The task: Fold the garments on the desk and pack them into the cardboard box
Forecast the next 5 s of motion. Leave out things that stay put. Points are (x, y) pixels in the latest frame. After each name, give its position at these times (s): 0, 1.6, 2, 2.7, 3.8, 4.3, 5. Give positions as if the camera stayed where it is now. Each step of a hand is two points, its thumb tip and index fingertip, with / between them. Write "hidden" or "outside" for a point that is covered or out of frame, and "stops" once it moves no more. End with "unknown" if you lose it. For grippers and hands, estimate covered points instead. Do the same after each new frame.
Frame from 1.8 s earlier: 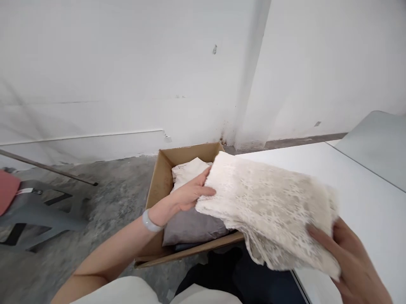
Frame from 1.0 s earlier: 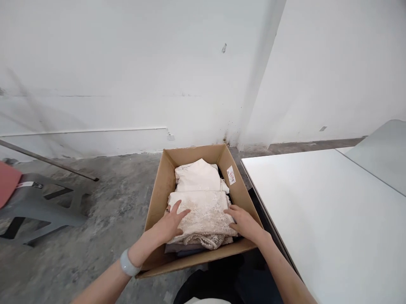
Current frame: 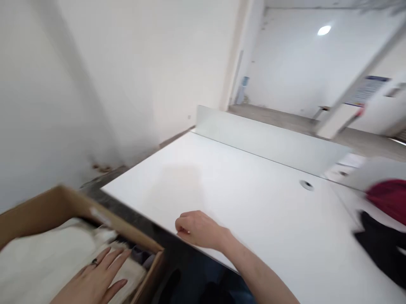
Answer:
black dress with white lace collar: (386, 247) (319, 218) (300, 218) (271, 222) (269, 229) (263, 230) (292, 228)
right hand: (182, 233)/(182, 238) (340, 224)/(337, 216) (309, 234)/(301, 231) (330, 247)/(327, 244) (285, 202)/(279, 195) (247, 173)/(243, 174) (314, 144)/(317, 156)

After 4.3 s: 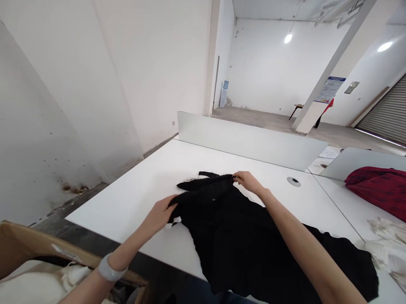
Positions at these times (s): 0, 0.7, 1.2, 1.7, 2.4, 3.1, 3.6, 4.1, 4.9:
black dress with white lace collar: (254, 247) (259, 241) (269, 247) (266, 244) (266, 246) (259, 242) stops
left hand: (178, 201)/(184, 198) (204, 166)/(208, 162) (240, 200)/(238, 177) (240, 183)/(239, 190) (241, 193)/(241, 183) (222, 202)/(224, 195) (209, 193)/(211, 189) (207, 197)/(213, 193) (202, 205)/(203, 192)
right hand: (234, 178)/(231, 180) (294, 146)/(299, 157) (254, 164)/(262, 173) (248, 195)/(241, 183) (243, 189)/(237, 191) (267, 175)/(269, 183) (270, 199)/(272, 201) (272, 184)/(269, 189) (275, 180)/(273, 181)

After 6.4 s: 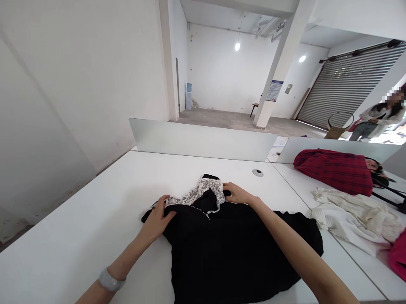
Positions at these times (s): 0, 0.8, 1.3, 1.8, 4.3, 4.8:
left hand: (175, 208)/(171, 196) (181, 220)/(178, 200) (179, 220)/(185, 202) (190, 238)/(196, 214) unknown
right hand: (226, 199)/(219, 196) (231, 191)/(224, 185) (240, 189)/(233, 184) (241, 188)/(233, 182) unknown

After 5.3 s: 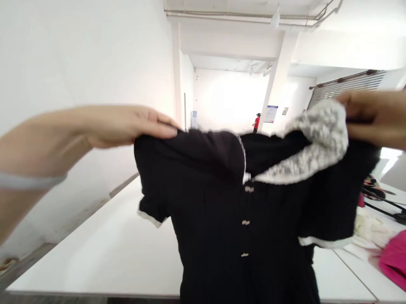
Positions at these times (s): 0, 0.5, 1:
black dress with white lace collar: (246, 241) (229, 214) (224, 209)
left hand: (175, 130)/(180, 142) (193, 168)/(196, 170) (199, 154)/(200, 154)
right hand: (345, 134)/(319, 124) (266, 168)/(257, 168) (239, 153)/(239, 151)

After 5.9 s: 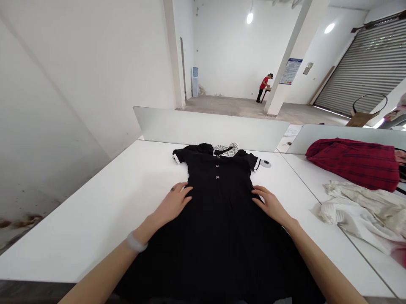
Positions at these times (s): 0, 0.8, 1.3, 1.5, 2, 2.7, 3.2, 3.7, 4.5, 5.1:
black dress with white lace collar: (219, 218) (221, 228) (219, 211) (218, 207) (218, 204) stops
left hand: (186, 201)/(188, 195) (205, 210)/(205, 201) (213, 162)/(209, 156) (203, 161)/(199, 156) (200, 157)/(199, 156) (197, 147)/(201, 151) (198, 152)/(187, 147) (197, 153)/(200, 154) (200, 146)/(197, 148) (197, 147)/(195, 151)
right hand: (260, 203)/(256, 199) (253, 199)/(249, 197) (219, 154)/(215, 155) (215, 152)/(212, 153) (211, 154)/(209, 153) (206, 153)/(204, 151) (225, 152)/(223, 149) (229, 152)/(228, 152) (237, 144)/(236, 148) (236, 149)/(238, 149)

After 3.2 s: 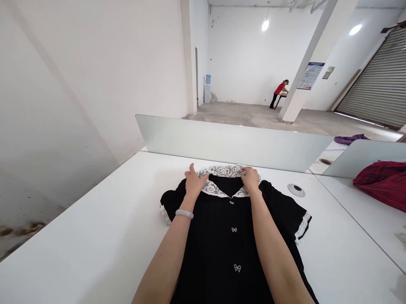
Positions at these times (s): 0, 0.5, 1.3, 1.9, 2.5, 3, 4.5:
left hand: (208, 174)/(195, 166) (208, 175)/(210, 175) (211, 166)/(207, 167) (207, 167)/(205, 171) (210, 169)/(210, 167) (217, 174)/(211, 164) (304, 247)/(288, 217)
right hand: (243, 173)/(240, 169) (248, 174)/(246, 173) (260, 164)/(257, 168) (257, 170)/(259, 170) (255, 170)/(256, 166) (249, 174)/(256, 169) unknown

